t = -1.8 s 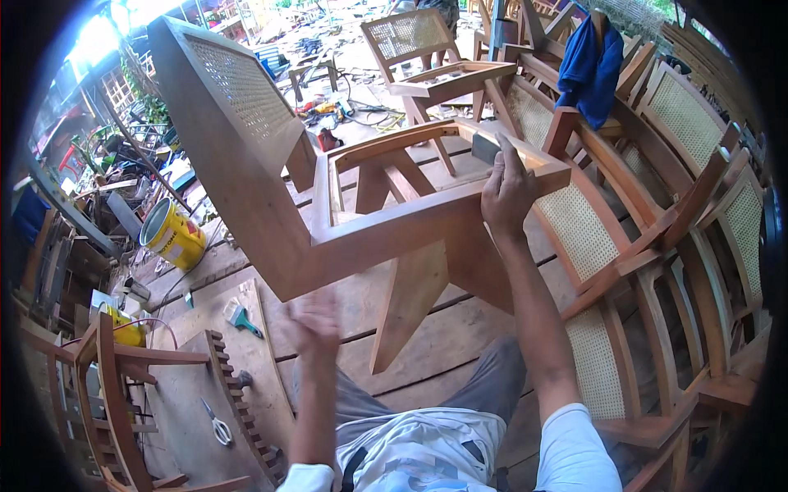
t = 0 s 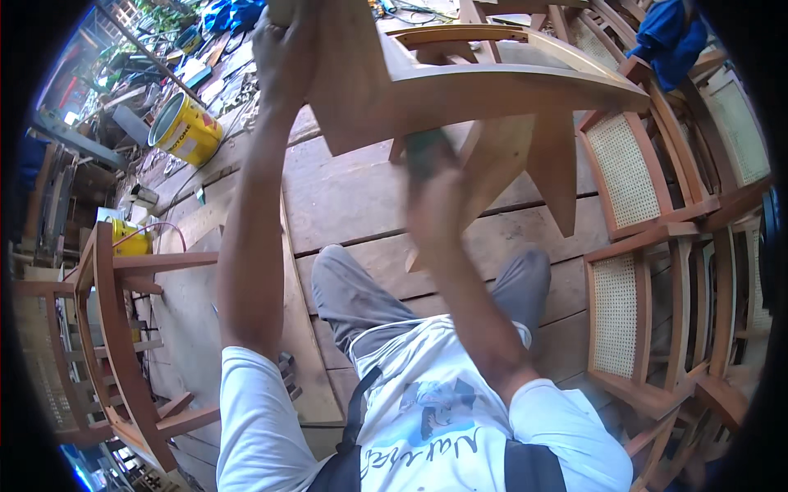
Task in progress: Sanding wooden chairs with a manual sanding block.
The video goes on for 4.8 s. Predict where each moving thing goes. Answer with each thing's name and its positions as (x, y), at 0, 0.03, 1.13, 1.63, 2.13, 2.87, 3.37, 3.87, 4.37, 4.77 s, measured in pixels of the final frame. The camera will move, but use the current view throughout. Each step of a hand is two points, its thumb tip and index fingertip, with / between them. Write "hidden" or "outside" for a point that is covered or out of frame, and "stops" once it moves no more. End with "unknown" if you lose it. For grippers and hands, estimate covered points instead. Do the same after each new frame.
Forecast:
wooden chair with cane backrest: (431, 98) (424, 102) (432, 96) (443, 81) (450, 86) (456, 177) (444, 155) (460, 157) (443, 154) (452, 141)
dark green sanding block: (426, 153) (454, 150) hidden (442, 111) (544, 91) (628, 153) (622, 234) (557, 287) (572, 286) (607, 191)
left hand: outside/(305, 11) outside/(299, 13) (259, 28)/(321, 5) (315, 0)/(327, 8) (297, 0)/(304, 19) (245, 173)/(246, 158) (173, 139)/(180, 122) outside (300, 52)/(287, 41) (370, 149)/(351, 138)
right hand: (442, 138)/(429, 122) (464, 135)/(450, 121) unknown

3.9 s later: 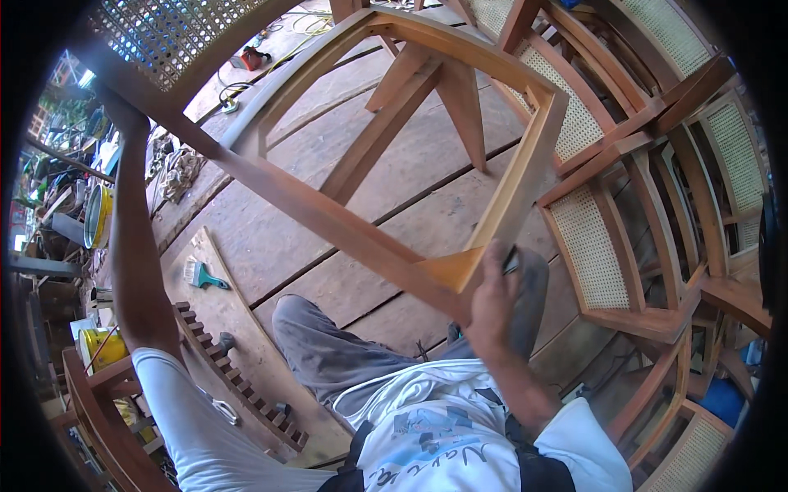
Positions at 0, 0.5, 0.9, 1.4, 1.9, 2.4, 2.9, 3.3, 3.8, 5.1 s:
wooden chair with cane backrest: (339, 166) (345, 157) (340, 144) (381, 134) (333, 84) (316, 61) (325, 69) (304, 58) (274, 49) (292, 48)
dark green sanding block: (508, 260) (525, 253) (532, 131) (538, 162) (450, 120) (296, 79) (384, 20) (415, 12) (355, 35) (333, 39)
left hand: (129, 69)/(115, 67) (165, 118)/(153, 110) (253, 193)/(238, 186) (397, 313)/(405, 262) (259, 199)/(268, 166) (222, 156)/(217, 135) (247, 128)/(229, 125) (217, 128)/(191, 112) (150, 106)/(177, 110) (202, 95)/(203, 89)
right hand: (496, 244)/(490, 242) (490, 294)/(492, 266) (532, 169)/(520, 134) (528, 167)/(556, 134) (314, 227)/(300, 184) (352, 66)/(353, 27) (386, 20)/(399, 7) (436, 4)/outside (351, 25)/(380, 7) (279, 58)/(313, 43)

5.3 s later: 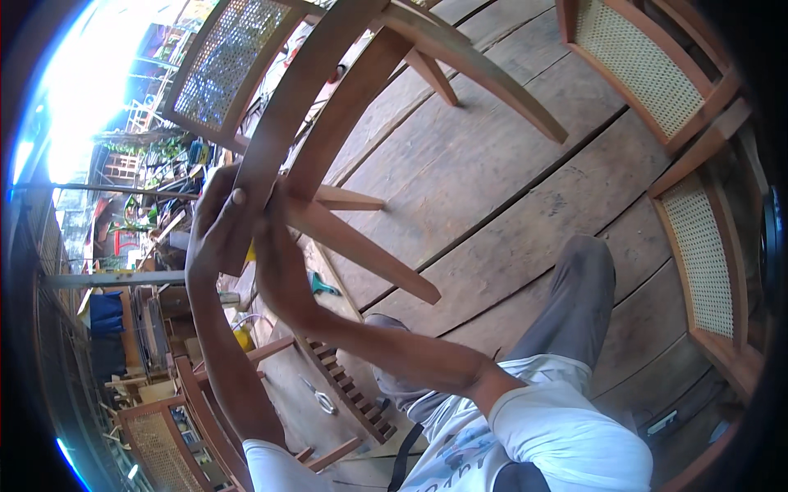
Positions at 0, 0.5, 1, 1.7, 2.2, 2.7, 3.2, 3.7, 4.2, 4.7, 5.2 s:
wooden chair with cane backrest: (314, 117) (303, 133) (326, 151) (357, 140) (301, 181) (282, 196) (298, 181) (275, 213) (264, 215) (269, 187) (287, 151)
dark green sanding block: (271, 203) (361, 94) hidden hidden (358, 254) (397, 276) (307, 210) (389, 272) (447, 301) (352, 106) (397, 58)
left hand: (240, 190)/(249, 168) (270, 205)/(267, 180) (313, 269)/(287, 213) (320, 265)/(294, 204) (271, 244)/(247, 182) (256, 218)/(232, 177) (252, 225)/(238, 178) (246, 193)/(238, 162) (251, 182)/(246, 157) (260, 221)/(243, 170) (263, 217)/(240, 155)
right hand: (264, 204)/(286, 163) (364, 86)/(355, 89) (347, 151)/(336, 149) (391, 96)/(385, 93) (354, 269)/(339, 238) (393, 289)/(378, 253) (315, 232)/(304, 202) (396, 282)/(369, 271) (453, 306)/(434, 293) (356, 119)/(330, 111) (398, 75)/(385, 48)

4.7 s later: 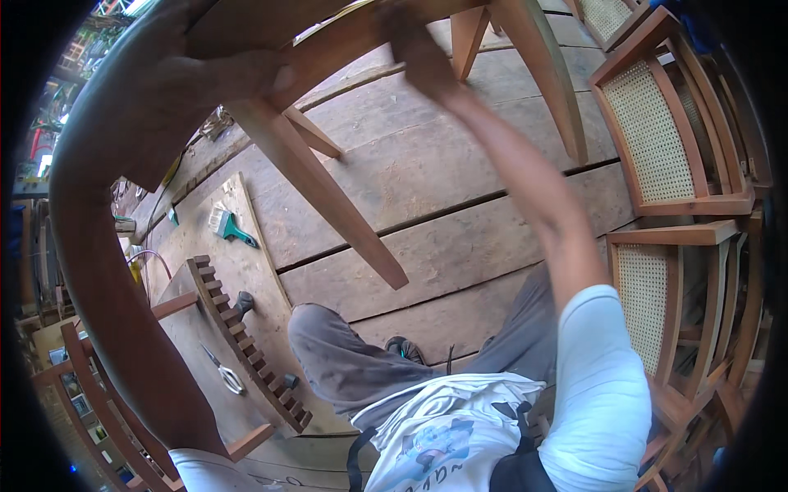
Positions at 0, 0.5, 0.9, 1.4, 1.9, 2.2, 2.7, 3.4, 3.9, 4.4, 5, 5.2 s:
wooden chair with cane backrest: (326, 49) (362, 19) (352, 35) (355, 20) (352, 19) (351, 25) (359, 38) (396, 20) (412, 9) (393, 36) (310, 83) (313, 82)
dark green sanding block: (394, 27) (463, 10) hidden hidden hidden hidden hidden hidden (543, 33) (586, 154) (528, 45) (534, 58)
left hand: (274, 107)/outside (264, 107)/outside (232, 121)/(230, 6) (233, 134)/(236, 1) (250, 117)/outside (257, 113)/outside (268, 120)/outside (312, 143)/(308, 8) (272, 151)/(284, 15) (236, 121)/(238, 12) (237, 187)/(229, 127) (243, 187)/(233, 125)
right hand: (386, 44)/(366, 19) (449, 25)/outside outside (465, 67)/(465, 38) (297, 105)/(274, 86) (475, 34)/(474, 7) (446, 42)/(436, 11) (328, 62)/(332, 54) (536, 63)/(533, 33) (588, 172)/(586, 140) (542, 73)/(526, 49) (558, 111)/(543, 90)

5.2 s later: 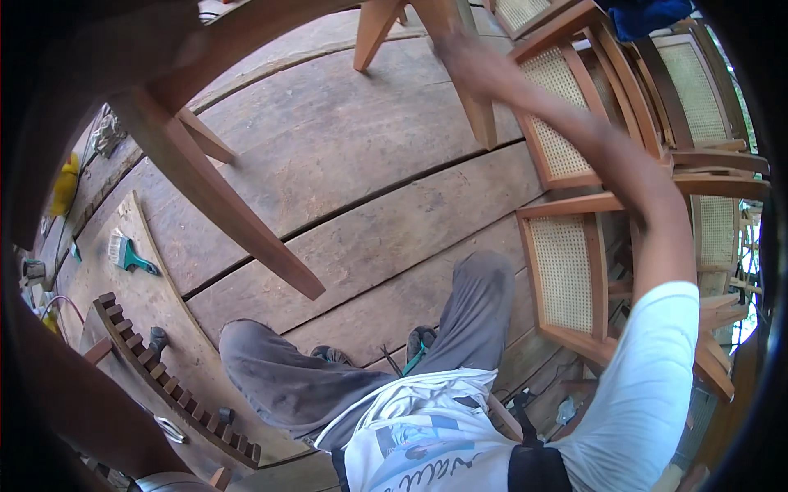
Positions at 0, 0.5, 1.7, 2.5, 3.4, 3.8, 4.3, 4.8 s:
wooden chair with cane backrest: (215, 55) (226, 47) (339, 3) outside (342, 35) (350, 100) (353, 113) (375, 157)
dark green sanding block: (448, 43) (479, 116) (452, 9) (442, 14) hidden hidden hidden (589, 182)
left hand: (128, 198)/(119, 118) (172, 171)/(169, 86) (119, 114)/outside (117, 121)/outside (384, 309)/(360, 191) (433, 356)/(421, 288) (154, 122)/(135, 84) (365, 417)/(372, 403)
right hand: (469, 94)/(454, 74) (492, 139)/(472, 119) (430, 27)/(430, 20) (456, 25)/outside (554, 81)/(540, 68) (592, 138)/(570, 126) (589, 145)/(574, 136) (580, 207)/(584, 178)

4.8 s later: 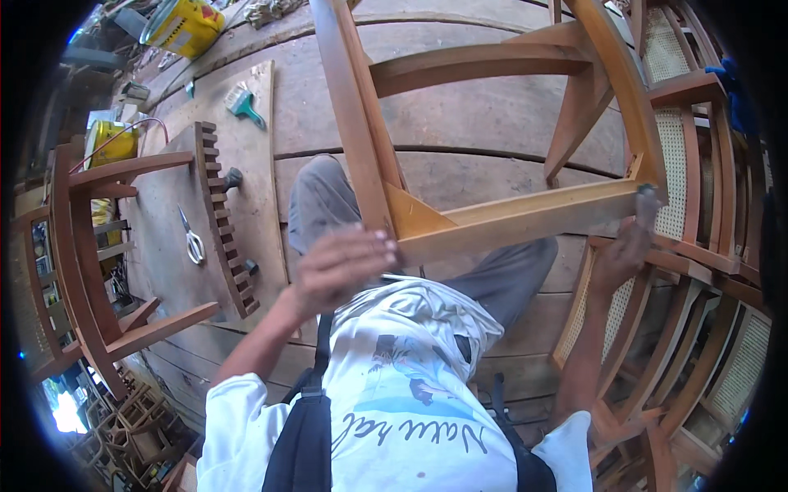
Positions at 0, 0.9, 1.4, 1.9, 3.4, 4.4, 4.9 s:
wooden chair with cane backrest: (480, 86) (496, 74) (480, 60) (492, 52) (516, 93) (497, 63) (505, 40)
dark green sanding block: (645, 205) (613, 210) (495, 258) (643, 244) (631, 254) (388, 227) (638, 174)
left hand: (377, 272)/(391, 258) (372, 144)/(331, 103) (350, 118)/(369, 125) (393, 258)/(399, 259) (400, 10)/outside (289, 115)/(260, 91) (289, 77)/(262, 54)
right hand: (631, 223)/(642, 199) (622, 212)/(626, 194) (497, 260)/(498, 233) (647, 247)/(649, 235) (604, 234)/(596, 227) (378, 235)/(394, 202) (621, 184)/(648, 174)

